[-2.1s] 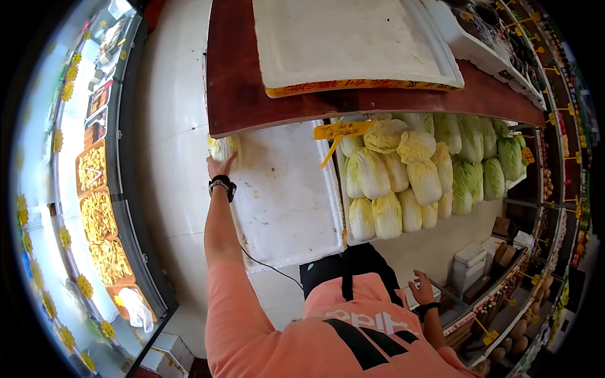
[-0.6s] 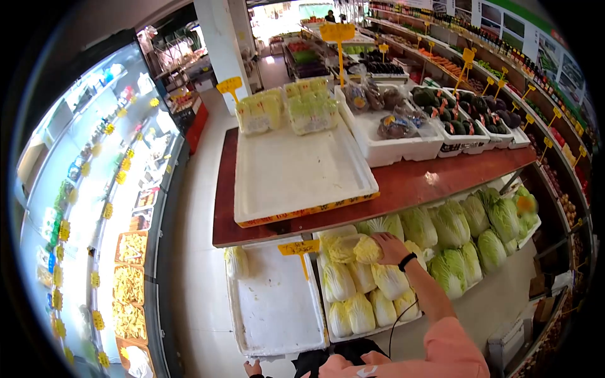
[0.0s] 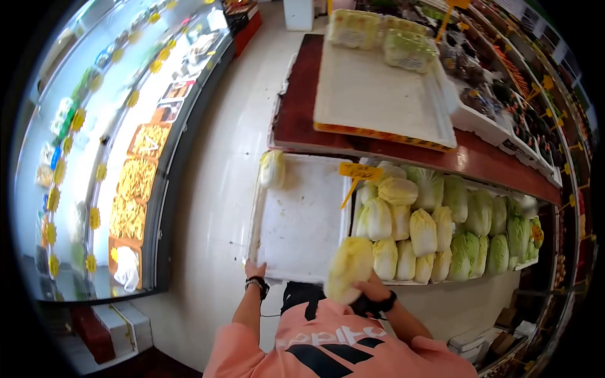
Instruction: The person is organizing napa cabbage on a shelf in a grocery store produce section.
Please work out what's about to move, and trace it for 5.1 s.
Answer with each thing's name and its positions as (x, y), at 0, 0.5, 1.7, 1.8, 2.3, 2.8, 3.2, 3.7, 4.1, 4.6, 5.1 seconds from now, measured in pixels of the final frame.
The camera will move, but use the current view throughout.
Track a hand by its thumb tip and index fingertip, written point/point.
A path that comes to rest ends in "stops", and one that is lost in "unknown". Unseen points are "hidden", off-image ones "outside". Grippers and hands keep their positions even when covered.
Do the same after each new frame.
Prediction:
small pale napa cabbage: (348, 269) (301, 177) (296, 170) stops
yellow-tipped napa cabbage: (423, 232) (423, 232) (422, 225) (421, 226) (429, 225) (344, 248) (301, 253) (268, 212) (270, 203) (270, 204) (269, 208)
left hand: (266, 264)/(248, 258) (257, 263)/(245, 255) (253, 262)/(247, 254) (253, 264)/(246, 256) (258, 267)/(249, 257) (339, 268)/(330, 238) (304, 260)/(296, 248) (278, 216)/(256, 210) (281, 210)/(256, 203) (281, 222)/(255, 207) (278, 275)/(266, 268)
right hand: (351, 285)/(347, 263) (289, 179)/(308, 177) (413, 238)/(438, 227) (411, 239)/(437, 226) (417, 239)/(443, 230) (341, 266)/(353, 246) (301, 271)/(310, 250) (365, 293)/(373, 280) (408, 322)/(412, 317) (431, 283)/(442, 275) (430, 235)/(452, 221)

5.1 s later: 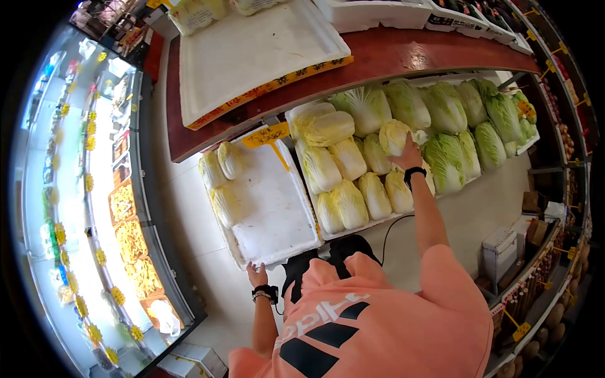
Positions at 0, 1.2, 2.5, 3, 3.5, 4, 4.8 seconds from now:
yellow-tipped napa cabbage: (396, 138) (262, 238) (243, 241) stops
yellow napa cabbage: (329, 129) (329, 129) (323, 131) (320, 136) (253, 202) (243, 195) (246, 196)
left hand: (262, 263)/(250, 260) (273, 256)/(253, 241) (256, 250)/(229, 248) (256, 249)/(232, 245) (250, 250)/(231, 247) (250, 251)/(228, 249) (252, 255)/(231, 255)
right hand: (390, 158)/(410, 132) (267, 254)/(269, 229) (336, 140)/(322, 113) (329, 151)/(321, 117) (251, 211)/(260, 191) (235, 204)/(257, 186) (314, 176)/(320, 150)

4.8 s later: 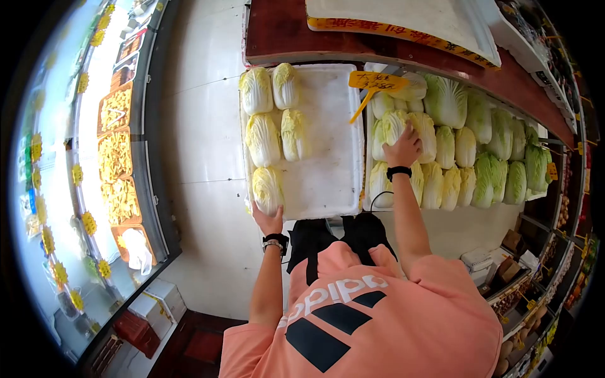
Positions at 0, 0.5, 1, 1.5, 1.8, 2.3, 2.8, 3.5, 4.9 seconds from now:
yellow-green napa cabbage: (394, 132) (331, 176) (304, 187) (301, 181) (300, 181) (303, 183) (295, 183) (299, 185) (299, 189)
yellow-tipped napa cabbage: (412, 183) (412, 183) (412, 183) (412, 183) (412, 183) (408, 176) (407, 177) (334, 187) (328, 188)
left hand: (281, 207)/(253, 200) (299, 204)/(293, 194) (311, 196)/(296, 191) (312, 193)/(289, 184) (309, 192)/(286, 173) (319, 207)/(318, 187) (313, 209)/(304, 188) (312, 208)/(302, 186) (275, 208)/(249, 200)
right hand: (389, 144)/(411, 122) (324, 189)/(346, 167) (301, 208)/(321, 182) (302, 204)/(317, 176) (308, 205)/(316, 178) (395, 188)/(422, 174) (398, 190)/(424, 176) (332, 195)/(343, 177) (322, 196)/(340, 175)

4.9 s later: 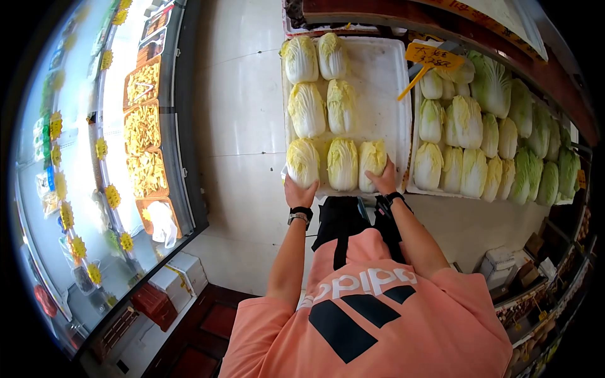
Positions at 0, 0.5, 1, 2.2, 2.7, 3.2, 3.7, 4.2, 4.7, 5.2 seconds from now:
yellow napa cabbage: (467, 121) (467, 121) (467, 121) (467, 121) (466, 115) (467, 115) (391, 160) (390, 160) (393, 167) (393, 167)
left hand: (316, 183)/(289, 172) (315, 181)/(287, 170) (355, 175)/(321, 164) (339, 174)/(319, 161) (336, 175)/(320, 165) (364, 182)/(352, 160) (377, 187)/(373, 155) unknown
right hand: (366, 173)/(385, 153) (365, 173)/(385, 152) (365, 174)/(387, 153) (361, 175)/(383, 152) (457, 125)/(487, 112) (455, 129)/(482, 118) (382, 173)/(407, 157) (381, 175)/(408, 161) (449, 136)/(465, 121) (456, 74)/(455, 53)

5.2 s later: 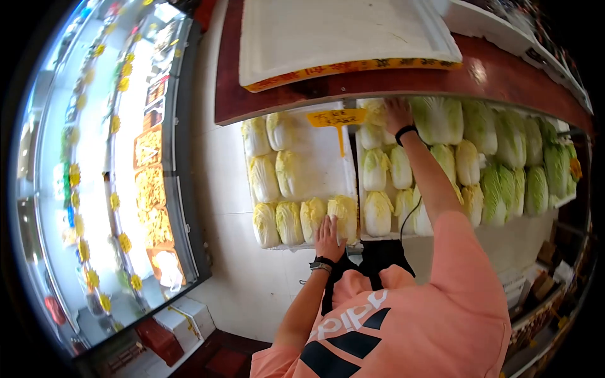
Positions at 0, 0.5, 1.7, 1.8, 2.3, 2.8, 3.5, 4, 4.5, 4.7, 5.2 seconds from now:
pale yellow napa cabbage: (380, 112) (383, 117) (326, 162) (325, 163) (315, 169) stops
small pale napa cabbage: (371, 136) (371, 136) (371, 136) (371, 136) (371, 136) (370, 135) (373, 133) (349, 171) (343, 169) (344, 174) (344, 174)
left hand: (345, 239)/(334, 216) (346, 241)/(334, 218) (310, 254)/(296, 239) (311, 254)/(298, 239) (314, 253)/(304, 238) (312, 253)/(304, 238) (310, 253)/(302, 239) (331, 194)/(332, 174) (326, 195)/(328, 177) (336, 202)/(333, 179) (295, 236)/(275, 220)
right hand: (390, 117)/(384, 96) (387, 133)/(399, 100) (314, 165)/(334, 160) (313, 166)/(340, 156) (309, 177)/(329, 163) (362, 140)/(378, 125) (367, 139)/(389, 129) (342, 187)/(361, 173) (337, 185)/(352, 169) (357, 176)/(372, 162) (365, 183)/(389, 167)

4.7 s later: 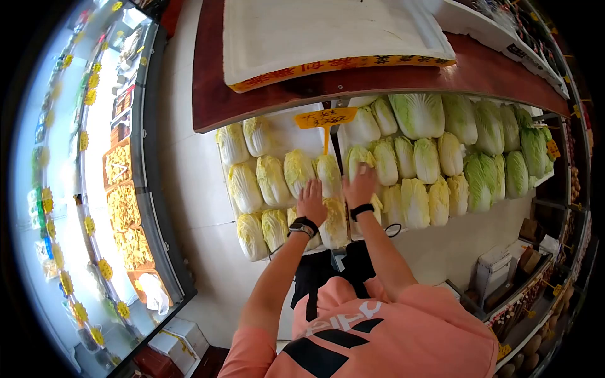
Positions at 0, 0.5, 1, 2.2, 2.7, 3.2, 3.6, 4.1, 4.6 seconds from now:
light green napa cabbage: (359, 164) (360, 164) (348, 189) (284, 131) stops
left hand: (325, 205)/(319, 182) (285, 245)/(264, 231) (265, 241)/(236, 238) (261, 244)/(235, 240) (262, 243)/(237, 241) (279, 245)/(258, 242) (313, 240)/(290, 231) (320, 243)/(301, 229) (319, 244)/(301, 231)
right hand: (345, 176)/(359, 161) (351, 182)/(374, 165) (355, 209)/(354, 192) (279, 150)/(290, 126) (350, 222)/(357, 200) (413, 216)/(430, 199) (425, 199)/(440, 187) (414, 212)/(432, 195) (408, 213)/(428, 196)

